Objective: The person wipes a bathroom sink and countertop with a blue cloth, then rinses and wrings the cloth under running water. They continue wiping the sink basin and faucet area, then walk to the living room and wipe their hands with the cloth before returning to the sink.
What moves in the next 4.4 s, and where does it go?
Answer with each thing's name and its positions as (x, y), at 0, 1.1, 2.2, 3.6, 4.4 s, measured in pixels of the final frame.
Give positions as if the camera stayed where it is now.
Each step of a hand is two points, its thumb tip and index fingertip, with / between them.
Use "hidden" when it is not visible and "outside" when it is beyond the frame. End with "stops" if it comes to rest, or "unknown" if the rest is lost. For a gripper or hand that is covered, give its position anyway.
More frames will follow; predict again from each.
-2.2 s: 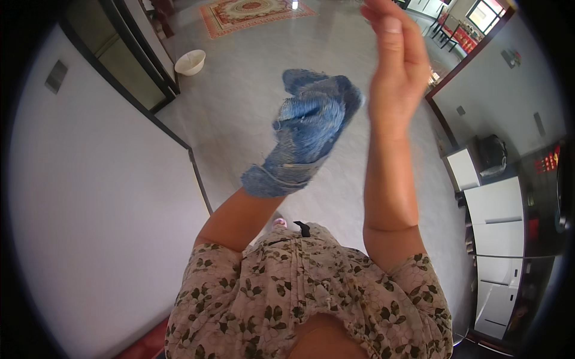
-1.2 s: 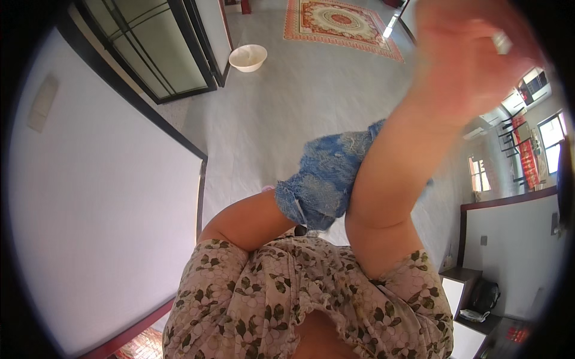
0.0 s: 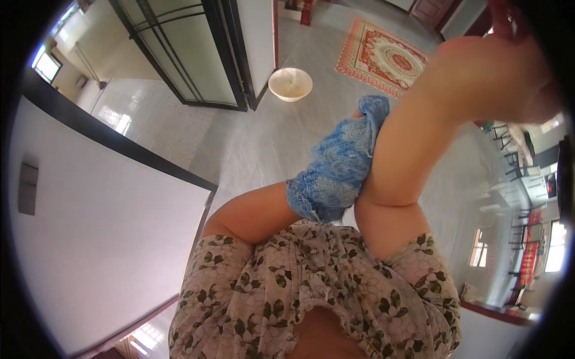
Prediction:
blue patterned cloth: (339, 163) (294, 116) (279, 91) (268, 108) (276, 96)
left hand: (402, 152)/(397, 119) (272, 122)/(267, 103) (266, 86)/(265, 84) (269, 90)/(264, 89) (249, 119)/(245, 116)

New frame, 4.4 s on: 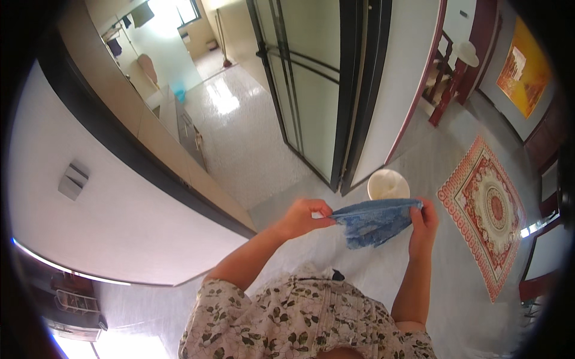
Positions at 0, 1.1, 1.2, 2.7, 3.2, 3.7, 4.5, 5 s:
blue patterned cloth: (376, 221) (357, 198) (356, 203) (389, 190) (374, 239) (300, 233) (257, 100) (239, 92)
left hand: (330, 225)/(329, 218) (309, 180)/(325, 184) (310, 181)/(328, 187) (339, 164)/(354, 156) (349, 214)/(364, 216) (288, 207)/(295, 209) (232, 85)/(233, 86) (214, 92)/(224, 98)
right hand: (412, 208)/(412, 201) (422, 194)/(396, 186) (411, 203)/(385, 197) (432, 199)/(427, 196) (404, 205)/(395, 201) (333, 220)/(323, 219) (266, 89)/(251, 91) (247, 75)/(233, 81)

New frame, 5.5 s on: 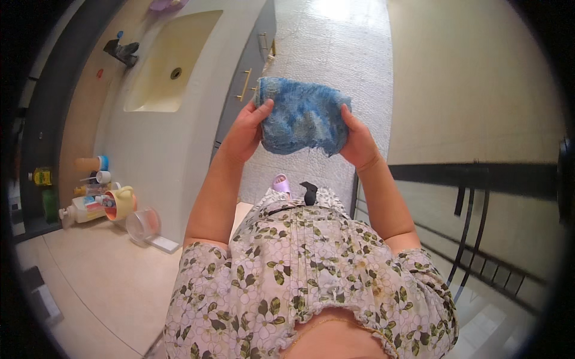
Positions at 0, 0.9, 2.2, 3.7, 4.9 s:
blue patterned cloth: (303, 116) (289, 124) (363, 116) (363, 129) (304, 134)
left hand: (266, 98)/(280, 97) (261, 108)/(287, 102) (279, 144)/(276, 123) (257, 145)/(257, 133) (215, 116)/(234, 118)
right hand: (350, 103)/(322, 102) (306, 149)/(311, 130) (443, 53)/(428, 47) (443, 69)/(426, 65) (373, 93)/(358, 101)

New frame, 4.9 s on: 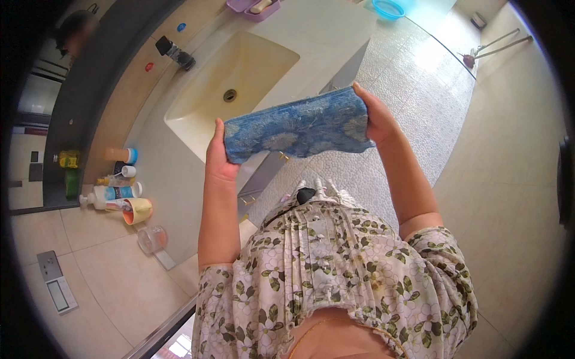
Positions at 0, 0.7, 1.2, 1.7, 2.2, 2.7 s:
blue patterned cloth: (298, 127) (302, 140) (293, 127) (300, 139) (295, 127) (292, 121)
left hand: (217, 118)/(235, 119) (283, 119)/(287, 123) (279, 119)/(289, 122) (293, 146)/(288, 121) (270, 140)/(268, 129) (292, 135)/(283, 116)
right hand: (356, 85)/(344, 92) (302, 122)/(301, 118) (296, 134)/(298, 121) (311, 124)/(306, 115) (312, 108)/(309, 100) (298, 110)/(294, 103)

